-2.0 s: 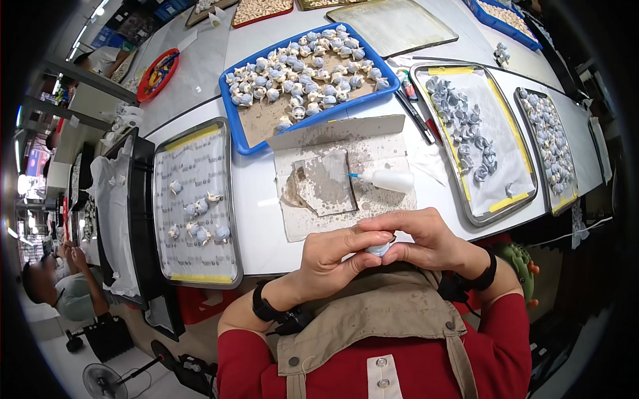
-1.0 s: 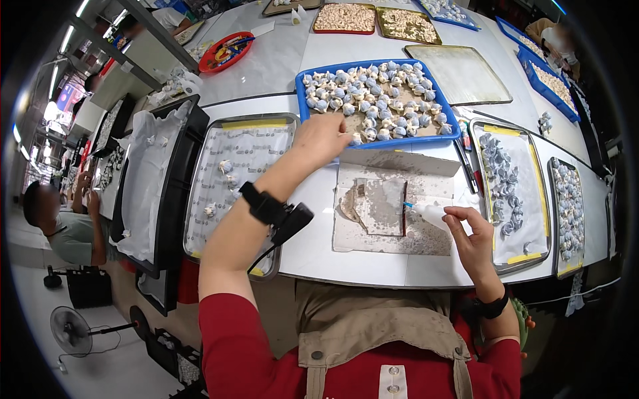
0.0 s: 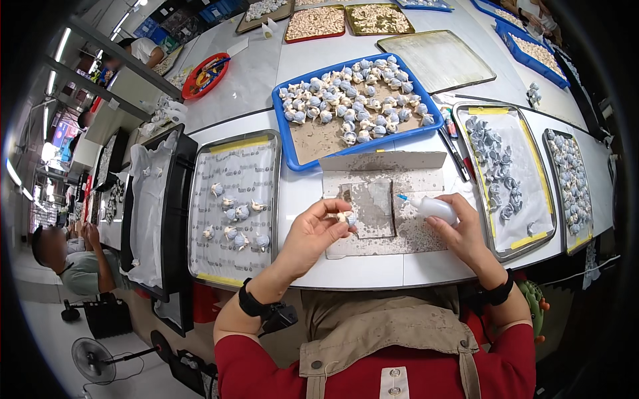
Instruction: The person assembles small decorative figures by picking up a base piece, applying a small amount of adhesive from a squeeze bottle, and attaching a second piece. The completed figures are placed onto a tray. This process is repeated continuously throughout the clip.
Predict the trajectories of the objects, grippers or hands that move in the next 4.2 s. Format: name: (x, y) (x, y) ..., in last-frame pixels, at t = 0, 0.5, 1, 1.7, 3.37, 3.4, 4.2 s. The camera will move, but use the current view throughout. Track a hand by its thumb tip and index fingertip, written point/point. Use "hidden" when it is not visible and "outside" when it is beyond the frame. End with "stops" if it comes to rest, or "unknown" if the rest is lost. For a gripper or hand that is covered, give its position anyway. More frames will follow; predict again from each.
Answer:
white squeeze glue bottle with blue tip: (434, 208) (457, 239) (448, 253) (448, 248) (419, 199) stops
small blue and cream figurine: (348, 217) (388, 236) (389, 247) (386, 247) (395, 242) (396, 243) (408, 248)
left hand: (346, 221)/(351, 200) (390, 245)/(390, 225) (395, 259)/(391, 236) (390, 257)/(384, 237) (397, 250)/(400, 231) (397, 251)/(400, 231) (406, 260)/(410, 238)
right hand: (431, 220)/(438, 203) (451, 244)/(463, 226) (436, 260)/(454, 242) (439, 253)/(455, 239) (406, 258)/(409, 246) (407, 259)/(410, 246) (416, 257)/(421, 253)

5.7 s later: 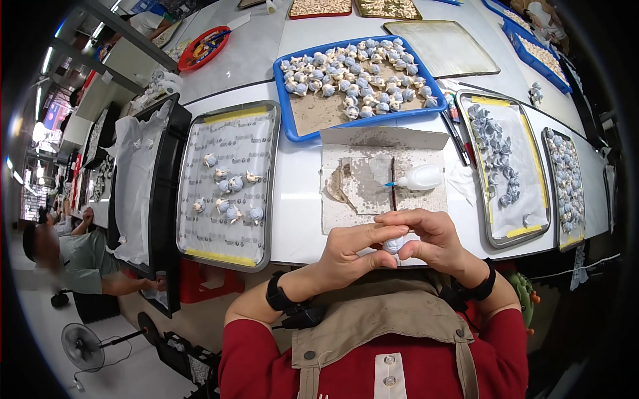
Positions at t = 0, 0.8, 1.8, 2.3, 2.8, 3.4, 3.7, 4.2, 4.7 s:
white squeeze glue bottle with blue tip: (421, 179) (421, 179) (422, 177) (443, 190) (454, 201) (460, 224) (454, 226) (454, 225) (452, 221)
small blue and cream figurine: (393, 243) (350, 187) (254, 166) (221, 159) stops
small blue and cream figurine: hidden hidden (302, 108) (329, 105) (381, 216) (390, 220) (392, 224) (391, 224) (386, 221)
left hand: (395, 260)/(403, 231) (353, 197)/(354, 173) (313, 118)/(307, 107) (343, 113)/(342, 104) (388, 220)/(394, 210) (395, 229)/(393, 204) (397, 234)/(393, 212) (397, 235)/(392, 212) (388, 230)/(385, 210)
right hand: (400, 257)/(388, 219) (426, 237)/(420, 187) (420, 187)/(426, 161) (434, 203)/(445, 187) (454, 206)/(457, 192) (452, 228)/(467, 212) (441, 232)/(461, 216) (441, 230)/(462, 216) (444, 224)/(461, 211)

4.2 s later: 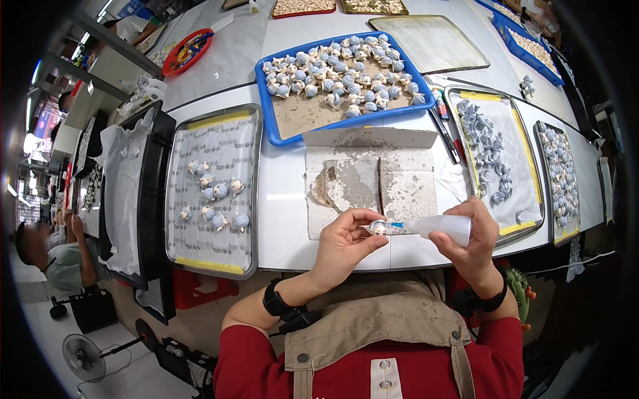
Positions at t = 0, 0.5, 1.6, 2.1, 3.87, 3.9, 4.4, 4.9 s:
white squeeze glue bottle with blue tip: (442, 228) (441, 224) (398, 194) stops
small blue and cream figurine: (377, 227) (372, 225) (377, 239) (386, 229) (400, 256) (402, 256) (267, 144) (213, 146)
small blue-grey shell piece: hidden hidden (483, 181) (415, 231) (401, 258) (403, 256) hidden hidden
left hand: (384, 239)/(379, 215) (375, 235)/(371, 214) (384, 249)/(384, 227) (386, 244)/(384, 215) (397, 264)/(406, 245) (397, 263)/(407, 246) (280, 148)/(272, 135) (395, 313)/(400, 304)
right hand: (430, 233)/(450, 218) (432, 227)/(450, 212) (490, 184)/(485, 176) (416, 245)/(415, 220) (401, 268)/(393, 236) (402, 268)/(395, 237) (406, 224)/(399, 200) (414, 224)/(415, 218)

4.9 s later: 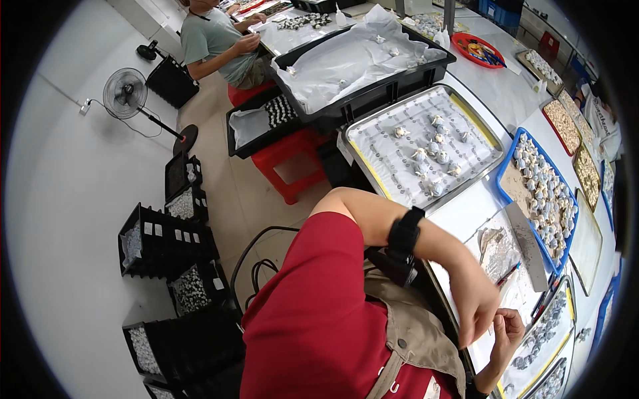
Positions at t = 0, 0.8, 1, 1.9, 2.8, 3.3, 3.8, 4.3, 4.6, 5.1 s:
white squeeze glue bottle with blue tip: (511, 291) (511, 291) (511, 291) (507, 292) (504, 292) (513, 303) (513, 342) (513, 334) (515, 335) (517, 330)
small blue and cream figurine: hidden hidden hidden (525, 155) (492, 288) (487, 290) (487, 296) (485, 295) (487, 294) (485, 290)
left hand: (461, 347)/(460, 346) (413, 366)/(411, 364) (407, 353)/(403, 357) (517, 176)/(521, 166) (491, 292)/(496, 288) (485, 294)/(493, 285) (483, 304)/(493, 291) (480, 304)/(490, 291) (484, 302)/(492, 288) (483, 293)/(490, 283)
right hand: (497, 315)/(497, 313) (486, 319)/(487, 316) (481, 325)/(482, 321) (497, 307)/(499, 305) (491, 303)/(510, 296) (502, 309)/(511, 310) (504, 342)/(513, 343) (502, 331)/(513, 336) (503, 332)/(513, 339) (508, 327)/(516, 332)

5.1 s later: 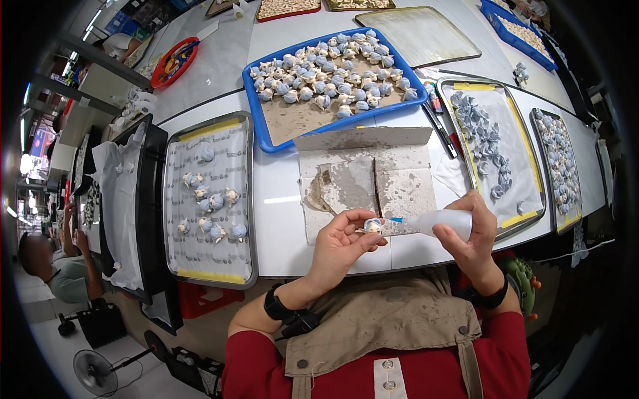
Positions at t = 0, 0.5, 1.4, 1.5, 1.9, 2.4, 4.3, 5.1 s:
white squeeze glue bottle with blue tip: (443, 223) (409, 189) (402, 199) (402, 199) (402, 199) (402, 199) (401, 201) (426, 195)
small blue and cream figurine: (373, 226) (373, 244) (410, 232) (404, 230) (396, 229) (405, 242) hidden (212, 186)
left hand: (373, 235)/(372, 213) (363, 250)/(378, 229) (405, 241)/(409, 213) (402, 239)/(405, 212) (396, 241)/(397, 212) (406, 261)/(411, 228) (268, 120)/(261, 113) (356, 233)/(355, 203)
right hand: (435, 224)/(451, 212) (422, 184)/(425, 179) (414, 250)/(413, 227) (408, 245)/(406, 223) (407, 238)/(410, 230) (407, 268)/(393, 216) (416, 198)/(423, 178) (425, 204)/(431, 192)

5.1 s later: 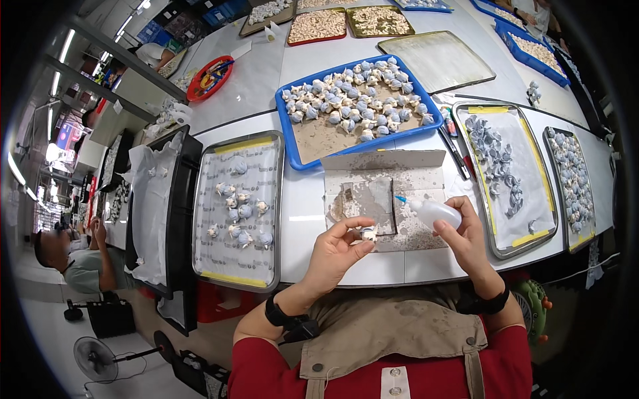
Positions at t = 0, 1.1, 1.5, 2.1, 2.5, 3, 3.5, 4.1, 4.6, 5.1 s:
white squeeze glue bottle with blue tip: (436, 213) (452, 247) (450, 244) (430, 208) stops
small blue and cream figurine: (367, 233) (388, 243) (383, 242) (388, 252) (410, 240) (412, 238) (411, 247) (425, 270) (407, 260) (414, 253)
small blue-grey shell piece: hidden hidden hidden (495, 190) (485, 195) (414, 242) (412, 249) (425, 272) (406, 262) (414, 254)
left hand: (371, 246)/(371, 219) (393, 254)/(392, 230) (386, 251)/(387, 230) (384, 260)/(393, 239) (411, 253)/(414, 227) (412, 248)/(416, 223) (412, 263)/(418, 237) (422, 282)/(432, 257) (403, 278)/(415, 250) (412, 268)/(421, 244)
right hand: (436, 221)/(443, 211) (439, 250)/(462, 235) (439, 245)/(458, 230) (488, 195)/(493, 186) (485, 204)/(486, 191) (421, 251)/(428, 237) (421, 259)/(431, 238) (425, 286)/(417, 248) (409, 274)/(402, 237) (423, 258)/(408, 225)

